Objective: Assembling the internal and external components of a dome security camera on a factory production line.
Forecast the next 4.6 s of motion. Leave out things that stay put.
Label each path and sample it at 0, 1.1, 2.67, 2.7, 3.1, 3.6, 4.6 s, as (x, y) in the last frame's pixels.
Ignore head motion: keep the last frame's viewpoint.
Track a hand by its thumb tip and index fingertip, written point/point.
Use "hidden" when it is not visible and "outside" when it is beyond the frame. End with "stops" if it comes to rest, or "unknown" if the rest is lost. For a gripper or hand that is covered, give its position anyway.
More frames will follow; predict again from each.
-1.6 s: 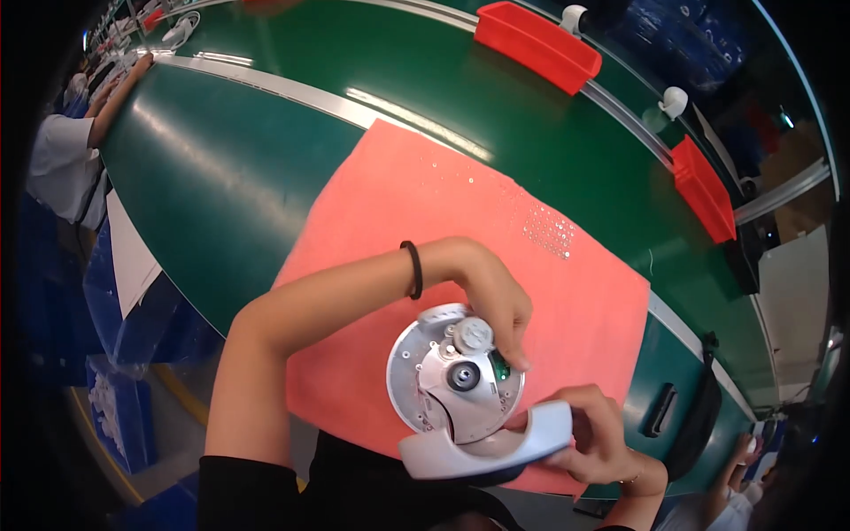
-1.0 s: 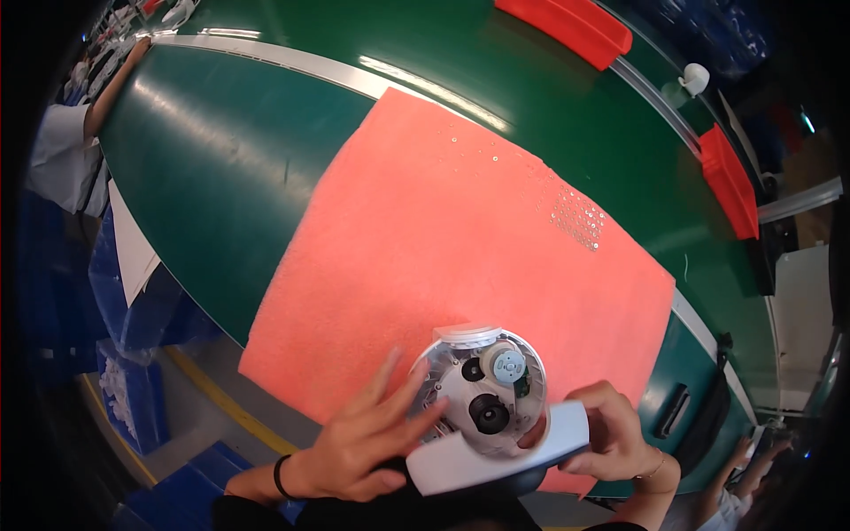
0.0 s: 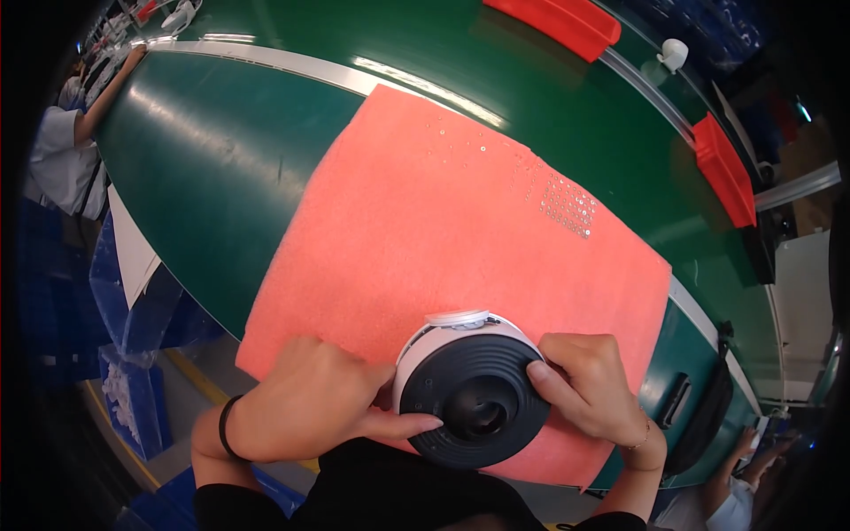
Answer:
white camera body with stand: (458, 332) (464, 330) (552, 86) (555, 83) (592, 87) (589, 164) (498, 324)
black-faced camera front cover: (473, 396) (470, 392) (448, 111) (450, 107) (519, 121) (578, 174) (471, 402)
left hand: (417, 431)/(368, 401) (412, 422)/(372, 400) (370, 66)/(444, 48) (371, 61)/(449, 43) (430, 53)/(481, 40) (553, 271)/(525, 95) (383, 415)/(366, 314)
right hand: (525, 371)/(550, 377) (485, 452)/(463, 434) (483, 209)/(629, 84) (485, 204)/(632, 78) (550, 172)/(649, 86) (631, 157)/(568, 145) (486, 394)/(452, 410)

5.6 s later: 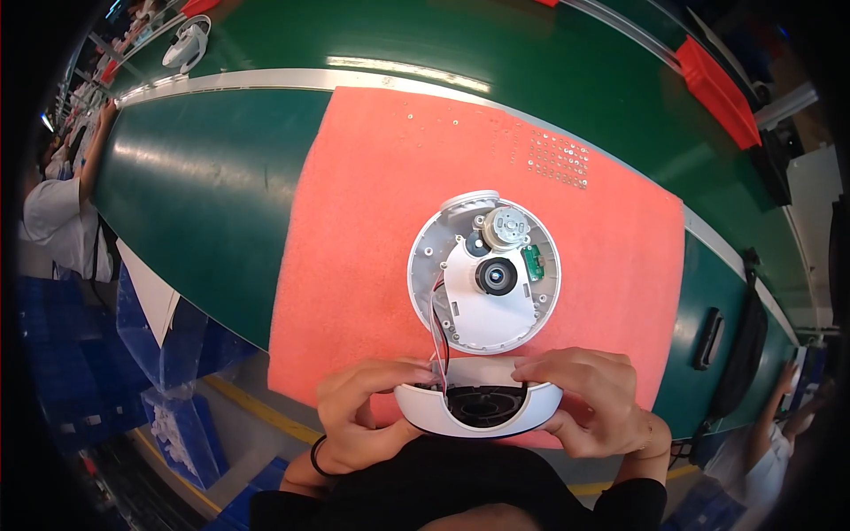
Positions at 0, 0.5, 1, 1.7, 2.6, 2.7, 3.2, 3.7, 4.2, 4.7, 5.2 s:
white camera body with stand: (483, 275) (483, 275) (483, 275) (483, 275) (483, 275) (483, 275) (483, 275) (460, 232) (457, 232) (445, 241) (454, 240)
black-faced camera front cover: (478, 402) (489, 399) (470, 403) (464, 423) (510, 393) (522, 341) (507, 305) (497, 302) (493, 297) stops
left hand: (437, 411)/(421, 370) (438, 411)/(428, 376) (429, 409)/(403, 360) (424, 401)/(389, 401) (446, 411)/(436, 350) (451, 395)/(437, 323) (444, 370)/(444, 309) (445, 347)/(412, 317) (440, 339)/(404, 324) (443, 335)/(401, 329) (458, 339)/(412, 335)
right hand: (519, 423)/(529, 373) (501, 434)/(540, 376) (531, 410)/(526, 385) (515, 422)/(504, 385) (552, 410)/(560, 346) (575, 366)/(570, 296) (559, 305)/(547, 246) (540, 272)/(549, 258) (517, 237)/(558, 254) (519, 225)/(554, 244) (523, 231)/(563, 244)

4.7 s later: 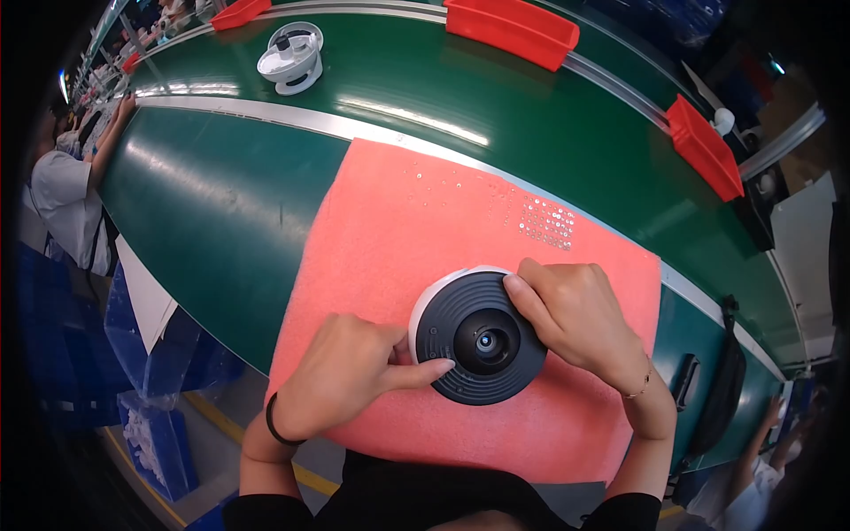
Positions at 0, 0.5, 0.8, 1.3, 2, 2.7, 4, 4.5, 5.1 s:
white camera body with stand: (445, 292) (452, 292) (447, 296) (446, 304) (498, 276) (491, 263) (464, 303) (464, 291) (475, 285)
black-faced camera front cover: (481, 337) (485, 338) (486, 341) (489, 347) (530, 344) (543, 293) (523, 316) (523, 314) (529, 317)
left hand: (437, 372)/(400, 364) (451, 376)/(409, 371) (444, 374)/(407, 366) (442, 374)/(389, 366) (493, 383)/(472, 256) (523, 299)/(508, 251) (463, 361)/(460, 338) (482, 351)/(453, 327) (494, 348)/(430, 334)
right hand: (508, 282)/(537, 298) (511, 287)/(545, 299) (513, 287)/(548, 301) (505, 312)/(551, 308) (529, 357)/(547, 251) (551, 266)/(557, 211) (523, 380)/(531, 245) (532, 395)/(564, 232) (561, 273)/(573, 291)

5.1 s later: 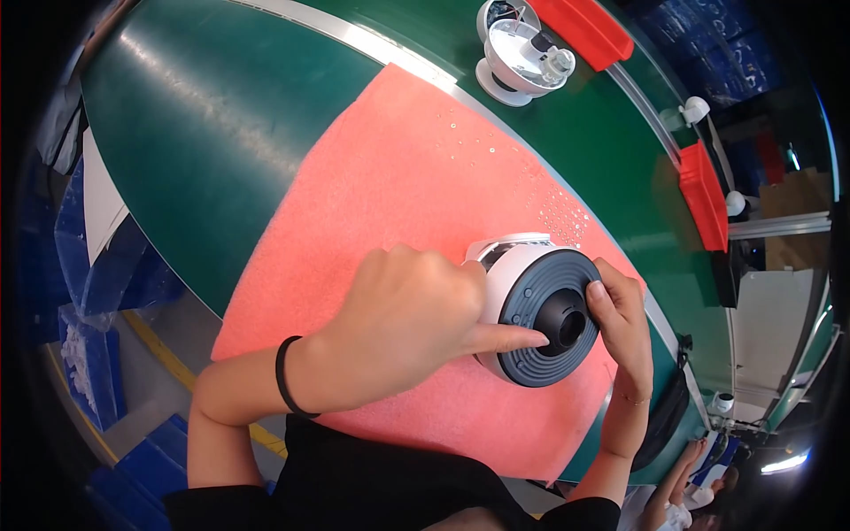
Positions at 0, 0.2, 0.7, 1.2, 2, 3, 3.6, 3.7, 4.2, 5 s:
white camera body with stand: (494, 265) (494, 259) (496, 254) (486, 255) (506, 257) (478, 31) (375, 12) (375, 9) (328, 5) outside
black-faced camera front cover: (546, 316) (538, 316) (537, 309) (529, 309) (522, 327) (414, 68) (299, 50) (302, 47) (267, 36) outside
left hand: (510, 343)/(440, 312) (494, 343)/(442, 294) (502, 329)/(424, 304) (497, 326)/(415, 303) (491, 361)/(502, 220) outside/(429, 10) outside outside (313, 21)/(372, 8) outside
right hand: (583, 278)/(584, 297) (579, 279)/(577, 293) (588, 261)/(594, 291) (579, 261)/(583, 292) (516, 344)/(564, 247) (406, 141)/(551, 26) (312, 88)/outside (303, 90)/outside (286, 73)/outside outside

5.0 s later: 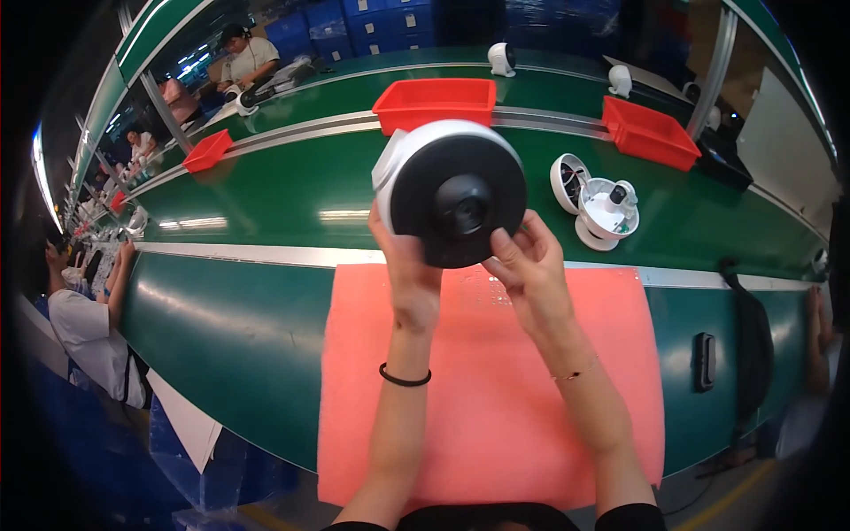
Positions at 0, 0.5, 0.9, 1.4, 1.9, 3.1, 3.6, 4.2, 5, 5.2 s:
white camera body with stand: (412, 153) (452, 196) (434, 187) (438, 320) (452, 379) (461, 380) (461, 380) (461, 380) (462, 364) (459, 368)
black-faced camera front cover: (457, 199) (505, 221) (472, 216) (478, 295) (488, 375) (497, 455) (500, 460) (511, 420) (473, 431) (463, 434)
open white camera with dangling cover: (599, 204) (604, 205) (607, 215) (617, 309) (592, 307) stops
left hand: (400, 229)/(389, 188) (498, 258)/(424, 182) (477, 250)/(402, 176) (465, 311)/(463, 292) (507, 445)/(425, 371) (461, 482)/(468, 456) (459, 446)/(473, 431) (455, 430)/(457, 418) (456, 428)/(463, 407) (455, 426)/(462, 400)
right hand: (495, 233)/(499, 211) (629, 225)/(616, 233) (634, 245)/(623, 241) (655, 319)/(640, 309) (515, 438)/(473, 319) (531, 440)/(531, 428) (535, 452)/(522, 441) (530, 390)/(525, 356) (449, 480)/(436, 455) outside/(439, 520)

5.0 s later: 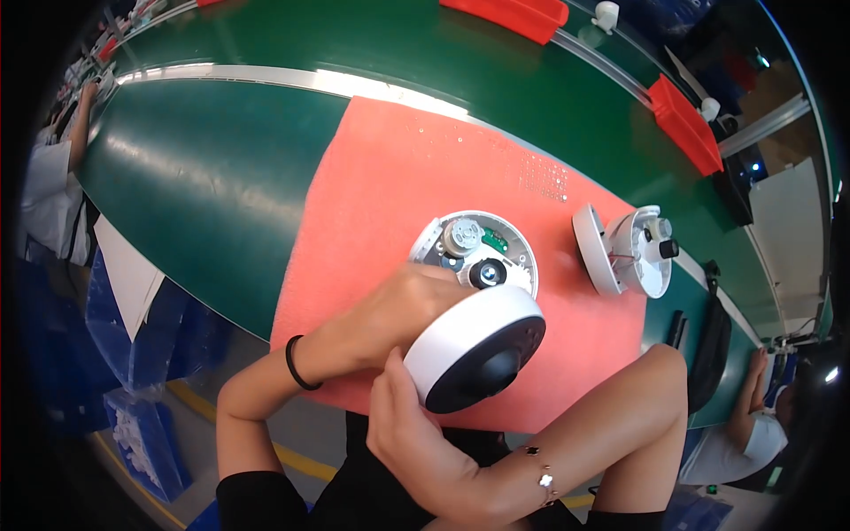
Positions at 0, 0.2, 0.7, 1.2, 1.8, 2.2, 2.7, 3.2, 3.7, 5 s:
white camera body with stand: (478, 259) (474, 263) (480, 275) (484, 276) (462, 309) (462, 309) (434, 278) (431, 276) (462, 274) (495, 118)
black-faced camera front cover: (475, 349) (463, 350) (520, 368) (543, 327) (515, 350) (489, 339) (471, 324) (466, 321) (491, 328) (497, 68)
left hand: (456, 340)/(469, 315) (455, 338)/(472, 305) (464, 353)/(480, 331) (465, 347)/(473, 341) (418, 386)/(417, 370) (422, 395)/(409, 361) (437, 371)/(391, 356) (432, 362)/(379, 352) (460, 372)/(424, 259) (469, 42)/(472, 59)
right hand: (429, 407)/(420, 371) (408, 468)/(395, 447) (546, 394)/(524, 350) (601, 310)/(566, 255) (566, 340)/(538, 290) (532, 326)/(509, 274) (494, 290)/(499, 265) (491, 278)/(509, 268) (484, 354)/(504, 240) (501, 172)/(564, 110)

